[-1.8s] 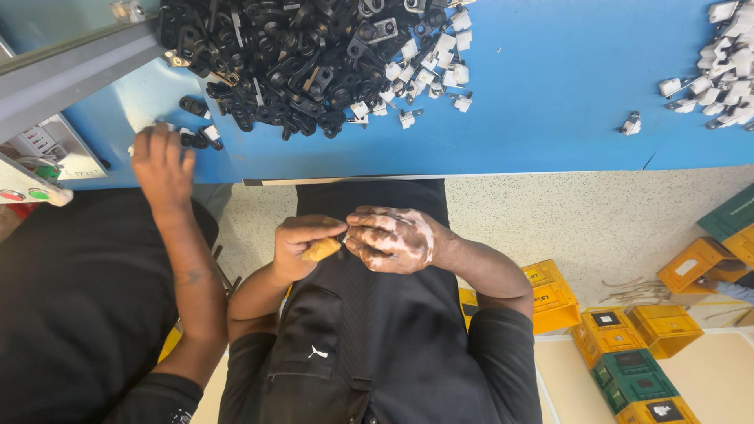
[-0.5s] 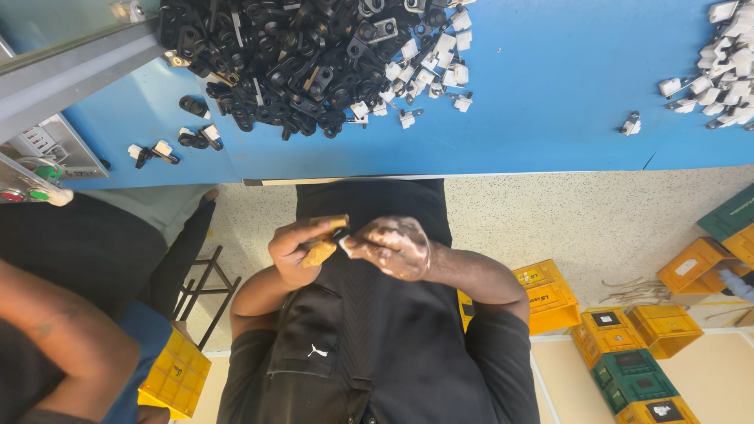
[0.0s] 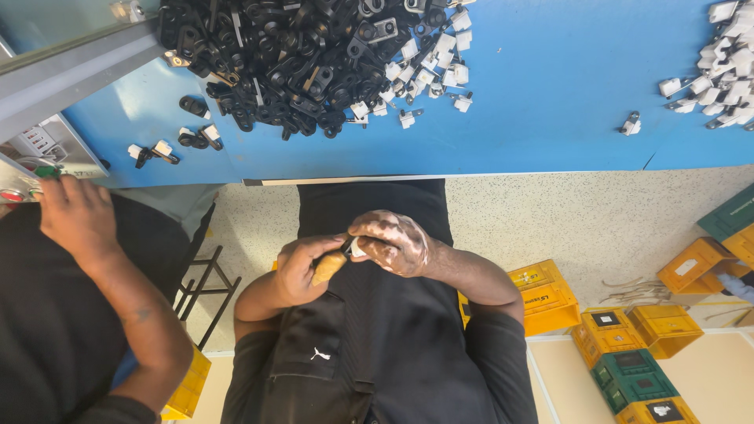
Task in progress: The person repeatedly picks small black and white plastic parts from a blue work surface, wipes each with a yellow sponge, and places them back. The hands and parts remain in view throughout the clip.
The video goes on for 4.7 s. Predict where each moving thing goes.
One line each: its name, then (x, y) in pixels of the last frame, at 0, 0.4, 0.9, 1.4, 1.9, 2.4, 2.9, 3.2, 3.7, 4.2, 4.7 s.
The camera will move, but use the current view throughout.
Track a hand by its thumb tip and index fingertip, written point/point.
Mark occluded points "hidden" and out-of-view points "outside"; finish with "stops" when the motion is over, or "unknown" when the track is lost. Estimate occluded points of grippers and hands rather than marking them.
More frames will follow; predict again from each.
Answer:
black plastic lever: (346, 244) (353, 251) (343, 250) (345, 254) (307, 180) (113, 129) (113, 129) (113, 129) hidden hidden hidden
white plastic clip: (357, 247) (368, 253) (355, 270) (351, 269) (321, 195) (120, 133) (120, 133) (120, 133) hidden hidden hidden
black plastic lever: hidden hidden hidden hidden hidden (242, 123) (304, 176) (332, 227) (345, 255) (341, 254) (344, 247)
white plastic clip: (462, 104) (462, 104) (462, 104) (462, 104) (462, 104) (466, 106) (388, 228) (378, 227) (364, 241) (347, 259) (353, 252)
left hand: (340, 256)/(332, 242) (339, 267)/(325, 251) (343, 270)/(322, 256) (336, 267)/(323, 259) (300, 195)/(294, 189) (250, 120)/(232, 111) (296, 176)/(288, 168) (322, 226)/(333, 210) (342, 254)/(342, 239) (344, 261)/(340, 255) (345, 263)/(334, 244)
right hand: (353, 250)/(363, 236) (350, 273)/(354, 263) (355, 264)/(359, 259) (352, 260)/(364, 262) (360, 213)/(367, 189) (458, 98)/(470, 87) (393, 234)/(380, 218) (376, 234)/(377, 217) (358, 254)/(354, 248) (349, 257)/(362, 253) (354, 252)/(360, 252)

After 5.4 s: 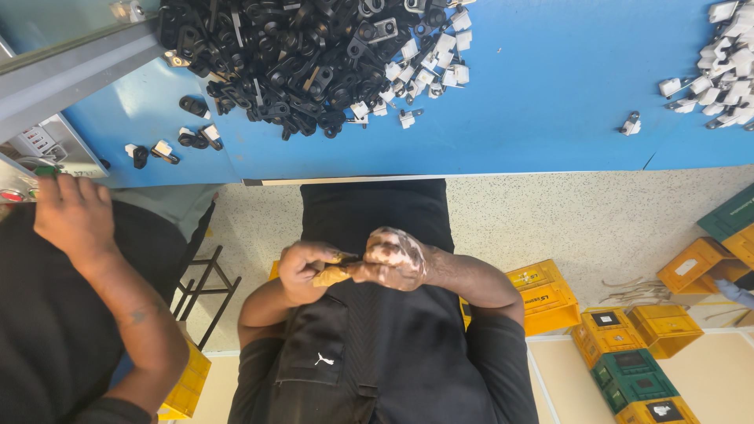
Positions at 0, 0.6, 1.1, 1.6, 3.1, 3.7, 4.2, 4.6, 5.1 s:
black plastic lever: (350, 260) (346, 256) (351, 264) (287, 168) (133, 98) hidden hidden hidden hidden
white plastic clip: (356, 262) (358, 271) (356, 277) (295, 177) (121, 93) hidden hidden hidden hidden
black plastic lever: hidden hidden hidden hidden (326, 229) (322, 237) (343, 233) (344, 243) (354, 243)
white plastic clip: (408, 119) (408, 119) (408, 119) (408, 119) (332, 217) (330, 239) (347, 248) (359, 243) (356, 251)
left hand: (340, 273)/(327, 264) (342, 274)/(329, 263) (338, 273)/(334, 257) (280, 178)/(270, 173) (310, 216)/(315, 203) (330, 246)/(314, 239) (338, 248)/(332, 231) (334, 257)/(321, 240) (346, 259)/(333, 243)
right hand: (352, 273)/(362, 268) (348, 272)/(368, 262) (351, 295)/(364, 267) (375, 174)/(371, 155) (343, 219)/(336, 210) (334, 236)/(336, 233) (344, 249)/(362, 249) (352, 245)/(369, 240) (355, 256)/(366, 247)

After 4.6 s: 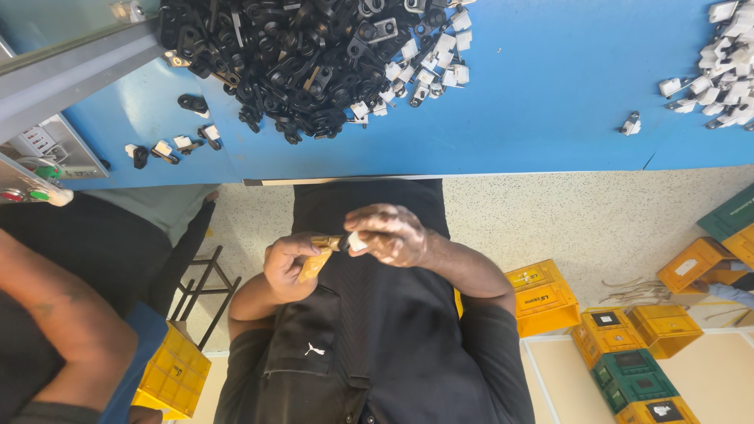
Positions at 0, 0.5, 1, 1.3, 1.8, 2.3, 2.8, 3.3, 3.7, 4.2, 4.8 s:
black plastic lever: (342, 243) (351, 243) (346, 245) (344, 247) (339, 249) (333, 239) (322, 245) (267, 256) (220, 266) (220, 268) (178, 195)
white plastic clip: (356, 243) (352, 250) (349, 258) (349, 263) (347, 262) (340, 248) (331, 253) (291, 260) (263, 270) (233, 281) (293, 247)
left hand: (332, 257)/(319, 240) (344, 259)/(331, 243) (339, 254)/(323, 246) (344, 265)/(328, 247) (329, 269)/(330, 238) (328, 254)/(308, 256) (324, 262)/(313, 248) (283, 250)/(280, 246) (26, 169)/(50, 173) (23, 153)/(44, 156) (275, 219)/(274, 212)
right hand: (349, 245)/(366, 240) (353, 256)/(363, 247) (350, 251)/(358, 251) (353, 255)/(359, 249) (347, 254)/(355, 252) (341, 234)/(351, 242) (333, 245)/(338, 242) (299, 257)/(279, 235) (236, 279)/(228, 271) (243, 276)/(226, 269) (302, 239)/(292, 233)

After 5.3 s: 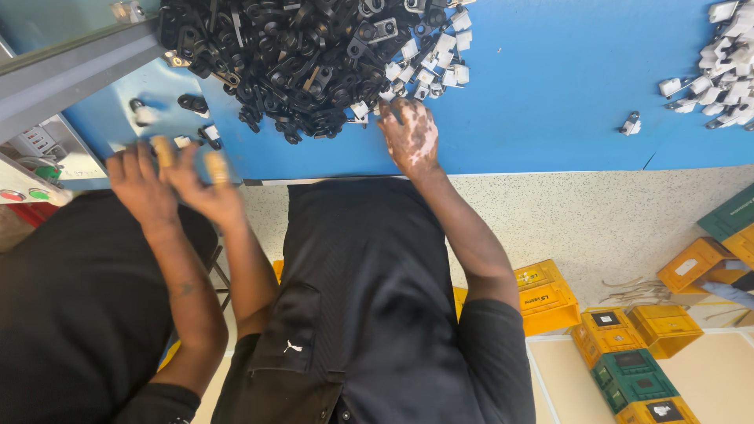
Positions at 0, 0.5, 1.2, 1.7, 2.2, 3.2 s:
black plastic lever: hidden (292, 173) (327, 229) (322, 233) (315, 256) (336, 170)
white plastic clip: (378, 110) (375, 220) (333, 225) (329, 243) (324, 260) (328, 165)
left hand: (265, 155)/(254, 148) (285, 167)/(283, 158) (319, 225)/(331, 214) (325, 244)/(321, 223) (332, 260)/(326, 237) (318, 147)/(320, 144)
right hand: (378, 119)/(381, 102) (394, 217)/(365, 206) (340, 237)/(344, 232) (333, 234)/(334, 233) (330, 260)/(346, 257) (329, 183)/(330, 150)

